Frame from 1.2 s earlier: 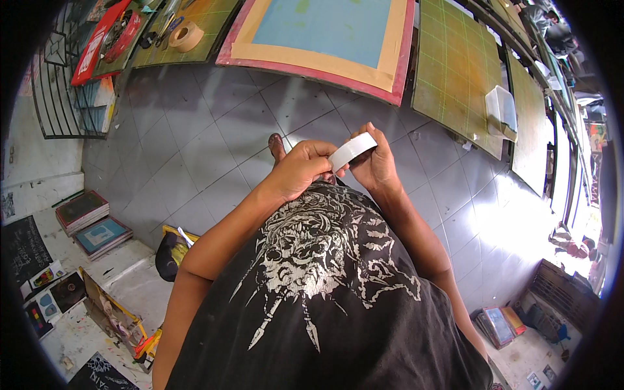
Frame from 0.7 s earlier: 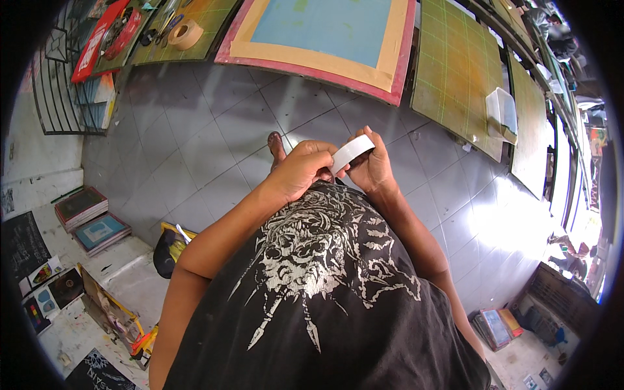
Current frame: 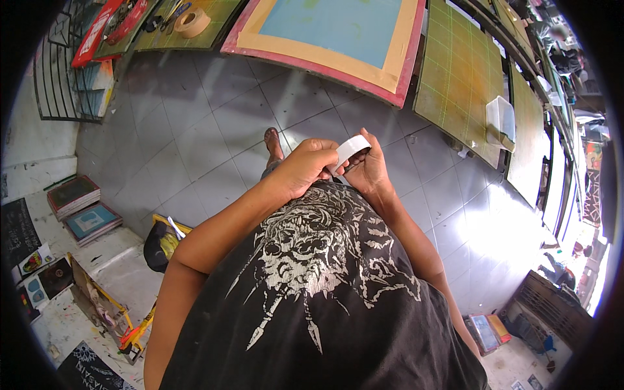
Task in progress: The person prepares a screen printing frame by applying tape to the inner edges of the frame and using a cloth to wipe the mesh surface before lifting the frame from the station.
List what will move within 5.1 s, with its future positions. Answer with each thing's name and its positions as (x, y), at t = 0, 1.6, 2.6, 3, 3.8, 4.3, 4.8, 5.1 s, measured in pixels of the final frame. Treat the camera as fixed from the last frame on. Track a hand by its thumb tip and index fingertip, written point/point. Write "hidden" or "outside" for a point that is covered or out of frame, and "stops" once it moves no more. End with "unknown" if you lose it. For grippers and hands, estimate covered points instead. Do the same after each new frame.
left hand: (334, 161)/(345, 164) (329, 164)/(339, 168) (323, 158)/(337, 163) (320, 160)/(334, 163) (327, 165)/(338, 162) stops

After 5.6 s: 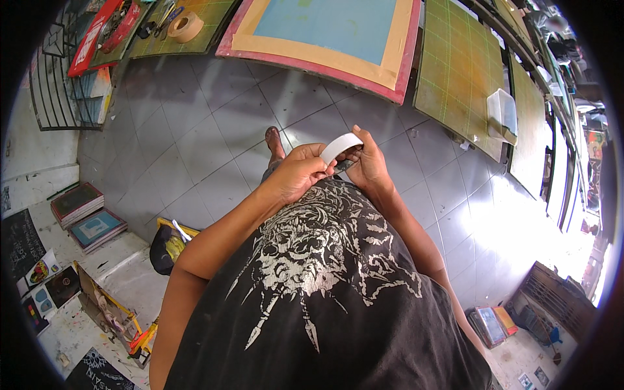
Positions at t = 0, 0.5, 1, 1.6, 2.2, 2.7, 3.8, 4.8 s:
clear tape roll with white core: (341, 152) (347, 150) (310, 119) (275, 75) (291, 69) (303, 53) outside outside
left hand: (324, 167)/(339, 156) (343, 169)/(347, 163) (325, 140)/(314, 141) (282, 78)/(271, 81) (295, 68)/(293, 66) (304, 57)/(308, 51) outside unknown
right hand: (357, 125)/(344, 137) (361, 120)/(343, 136) (331, 124)/(330, 114) (299, 75)/(302, 77) (299, 77)/(305, 73) (334, 67)/(335, 71) (383, 35)/(396, 38) outside

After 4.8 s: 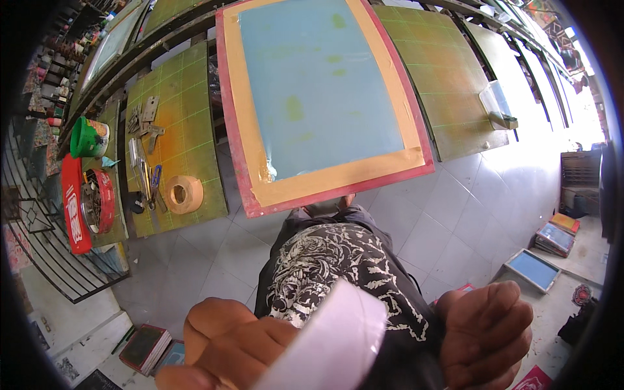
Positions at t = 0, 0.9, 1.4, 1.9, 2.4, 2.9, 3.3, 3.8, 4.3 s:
clear tape roll with white core: (317, 346) (273, 179) (281, 174) (286, 171) (291, 170) (301, 169) (294, 174) (274, 183) (259, 198)
strip of clear tape: hidden (341, 164) (345, 160) (343, 159) (348, 158) (348, 159) (349, 161) (354, 158) (354, 158)
left hand: outside (294, 184)/(270, 163) (302, 179)/(279, 159) (306, 174)/(284, 155) (311, 173)/(292, 153) (323, 178)/(306, 155) (317, 182)/(299, 159) (297, 191)/(279, 168) (280, 205)/(261, 183)
right hand: outside (356, 166)/(360, 169) (358, 157)/(361, 162) (357, 157)/(360, 162) (363, 157)/(366, 158) (361, 160)/(367, 160) (357, 161)/(375, 143) (362, 170)/(375, 143) (352, 179)/(372, 147)

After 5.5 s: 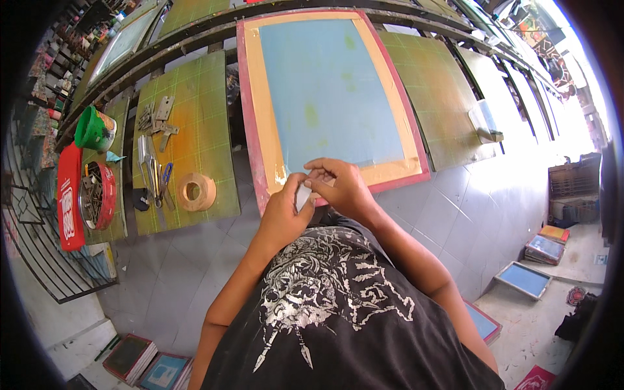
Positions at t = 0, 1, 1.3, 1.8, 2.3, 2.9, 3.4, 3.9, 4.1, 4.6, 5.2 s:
clear tape roll with white core: (301, 193) (326, 114) (363, 137) (264, 74) (278, 136) (284, 135) stops
strip of clear tape: hidden hidden hidden hidden (333, 55) (317, 54) (320, 56) stops
left hand: (310, 201)/(305, 180) (362, 137)/(362, 112) (423, 157)/(432, 125) (287, 91)/(279, 82) (296, 143)/(292, 134) (305, 78)/(290, 73) (316, 57)/(311, 58) stops
right hand: (311, 182)/(310, 165) (415, 125)/(427, 116) (510, 148)/(545, 134) (466, 121)/(487, 115) (337, 51)/(340, 47) (324, 52)/(331, 47) (327, 52)/(331, 49) (329, 53)/(330, 43) (328, 54)/(332, 42) (328, 59)/(336, 47) (329, 61)/(335, 48)

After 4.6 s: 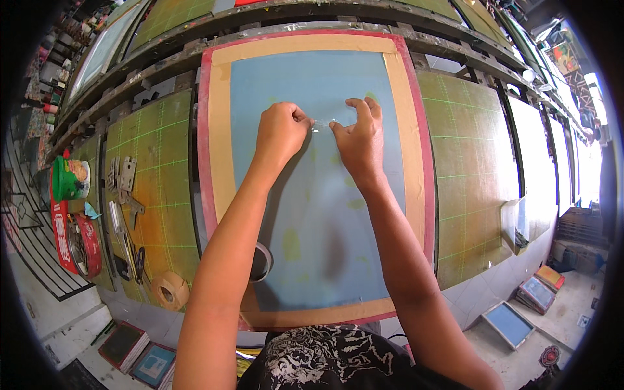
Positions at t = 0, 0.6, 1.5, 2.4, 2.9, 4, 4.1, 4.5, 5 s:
clear tape roll with white core: (256, 262) (256, 262) (256, 262) (256, 262) (250, 256) (470, 159) (474, 163) (484, 182) (484, 182)
brown tape roll: (170, 292) (170, 292) (170, 292) (170, 292) (170, 292) (170, 282) (167, 287) (460, 238) (451, 247)
left hand: (312, 122)/(303, 126) (311, 124)/(302, 127) (312, 125)/(296, 119) (224, 238)/(217, 238) (255, 271)/(252, 265) (176, 288)/(168, 283) (174, 291)/(163, 286) (445, 265)/(453, 255) (448, 262)/(454, 241)
right hand: (335, 126)/(350, 105) (337, 127)/(349, 106) (314, 153)/(335, 118) (317, 147)/(329, 110) (273, 249)/(266, 215) (457, 170)/(467, 159) (461, 179)/(473, 166) (490, 234)/(498, 221) (455, 247)/(467, 223)

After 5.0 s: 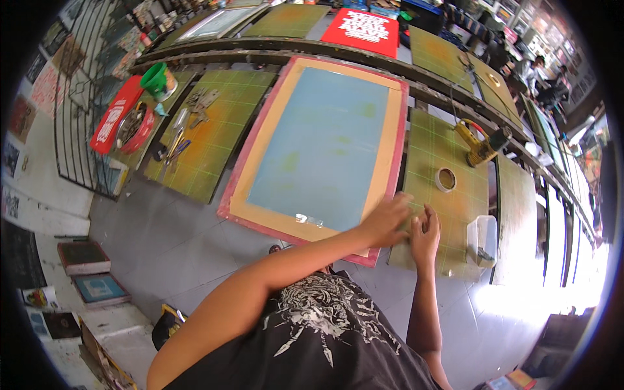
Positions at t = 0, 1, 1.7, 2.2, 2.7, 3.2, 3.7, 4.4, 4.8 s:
screen printing frame with blue mesh: (322, 148) (244, 99) (50, 189) (50, 170) (86, 143) (109, 125) (117, 120) stops
left hand: (406, 233)/(412, 211) (173, 170)/(183, 178) (103, 228)/(113, 224) (59, 270)/(61, 261) (70, 191)/(74, 193) (88, 154)/(91, 157) (95, 143)/(98, 147) stops
right hand: (414, 220)/(428, 207) (386, 134)/(345, 111) (92, 196)/(95, 195) (80, 172)/(83, 166) (101, 148)/(105, 147) (120, 139)/(125, 140) (126, 137)/(131, 139) (128, 130)/(134, 133) (131, 129)/(133, 135)

